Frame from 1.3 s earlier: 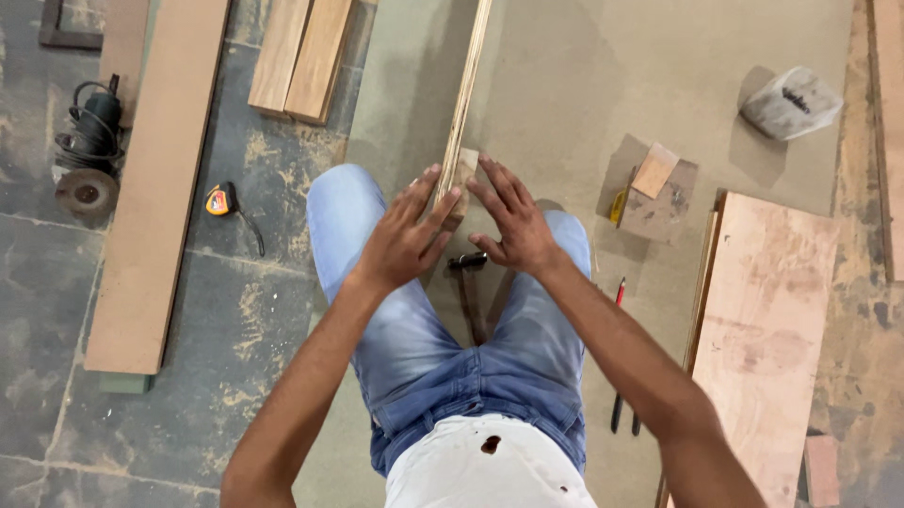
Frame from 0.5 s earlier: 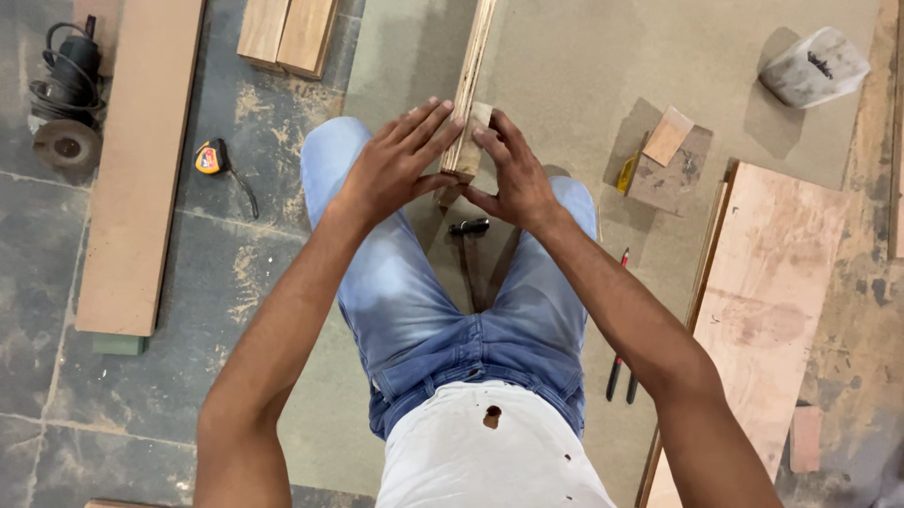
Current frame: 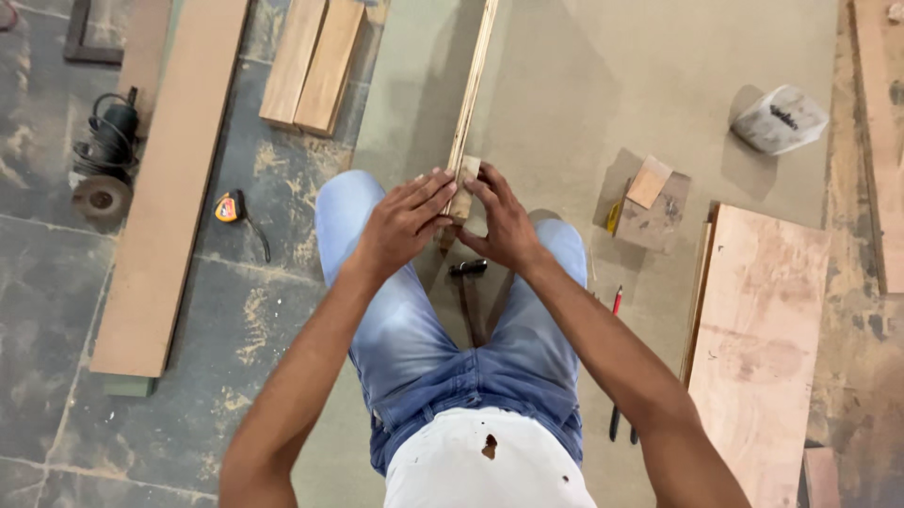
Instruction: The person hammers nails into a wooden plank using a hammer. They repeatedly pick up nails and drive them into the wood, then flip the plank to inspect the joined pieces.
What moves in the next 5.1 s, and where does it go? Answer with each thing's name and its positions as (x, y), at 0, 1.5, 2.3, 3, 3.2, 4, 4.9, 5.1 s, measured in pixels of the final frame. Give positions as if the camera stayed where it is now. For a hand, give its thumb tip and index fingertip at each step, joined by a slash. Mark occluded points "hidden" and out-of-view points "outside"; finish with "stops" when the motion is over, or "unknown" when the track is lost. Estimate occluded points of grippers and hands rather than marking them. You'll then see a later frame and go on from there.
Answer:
plywood panel with attached wooden blocks: (472, 85) (466, 68) (462, 104) (464, 126) (462, 128) (460, 133) (459, 149) (457, 155)
hammer with dark handle: (470, 302) (470, 302) (458, 328) (596, 161) (592, 137) (568, 126) (535, 196) (566, 216)
left hand: (448, 219)/(451, 185) (447, 221)/(447, 183) (437, 242)/(447, 196) (439, 242)/(446, 191) (437, 243)/(443, 192) (427, 250)/(439, 206) (442, 239)/(450, 190) (442, 240)/(448, 187)
right hand: (454, 232)/(467, 182) (449, 231)/(469, 178) (448, 296)/(456, 294) (562, 164)/(543, 133) (549, 131)/(530, 111) (537, 129)/(517, 119) (521, 203)/(515, 184) (562, 236)/(565, 222)

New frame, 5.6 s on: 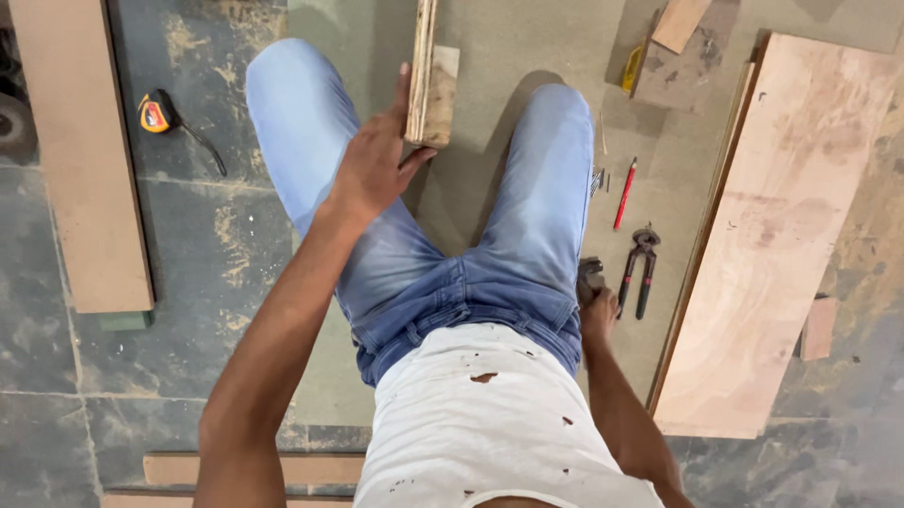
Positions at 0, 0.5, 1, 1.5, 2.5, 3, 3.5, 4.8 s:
plywood panel with attached wooden blocks: (425, 49) (437, 64) outside outside outside outside outside outside
hammer with dark handle: (590, 303) (606, 423) (606, 423) (606, 423) (606, 423) (606, 423) (606, 423) hidden
left hand: (431, 155)/(395, 72) (431, 174)/(418, 128) (441, 173)/(435, 162) (459, 172)/(471, 151) (480, 158)/(488, 140) outside unknown
right hand: (581, 288)/(598, 280) (487, 70)/(496, 35) (436, 128)/(481, 59) (538, 150)/(608, 102) (516, 212)/(562, 174) unknown

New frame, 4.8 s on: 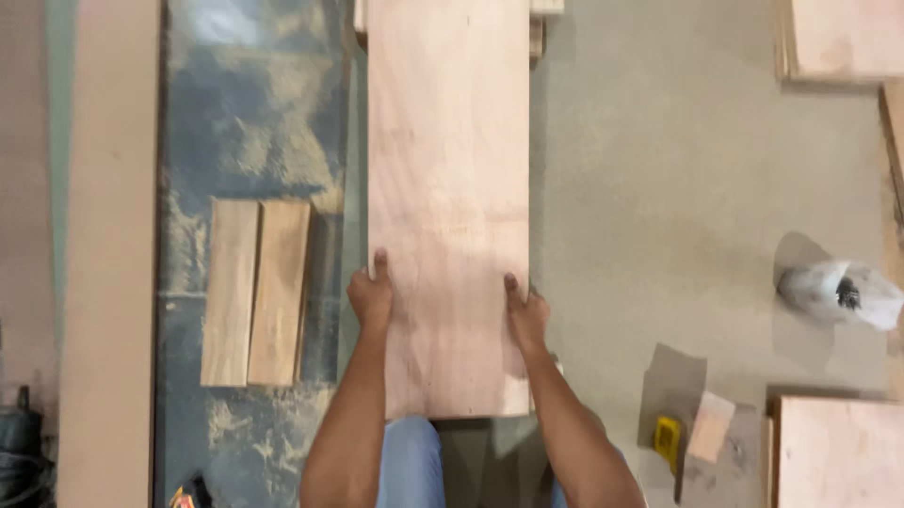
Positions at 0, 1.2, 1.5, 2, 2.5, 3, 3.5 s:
plywood panel with attached wooden blocks: (449, 198) (439, 96) (437, 86) (426, 90) (425, 91) (424, 104) (429, 83)
left hand: (386, 251)/(375, 273) (362, 202)/(339, 198) (364, 216)/(344, 213) (360, 217)/(340, 213) (364, 223)/(345, 222) (366, 227)/(347, 224) (368, 220)/(350, 218)
right hand: (506, 277)/(509, 297) (494, 54)/(494, 80) (493, 37)/(504, 57) (470, 124)/(478, 63) (468, 123)/(469, 61) (467, 122)/(469, 73) (468, 131)/(474, 71)

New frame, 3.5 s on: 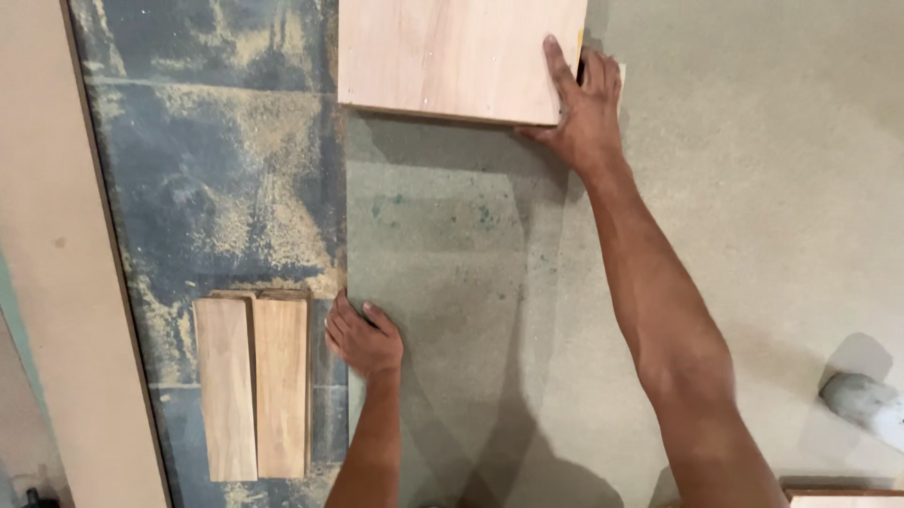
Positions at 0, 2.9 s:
plywood panel with attached wooden blocks: (459, 49) (497, 130)
left hand: (366, 302)/(341, 289) (366, 114)/(359, 121)
right hand: (520, 138)/(547, 40) (560, 124)/(585, 109)

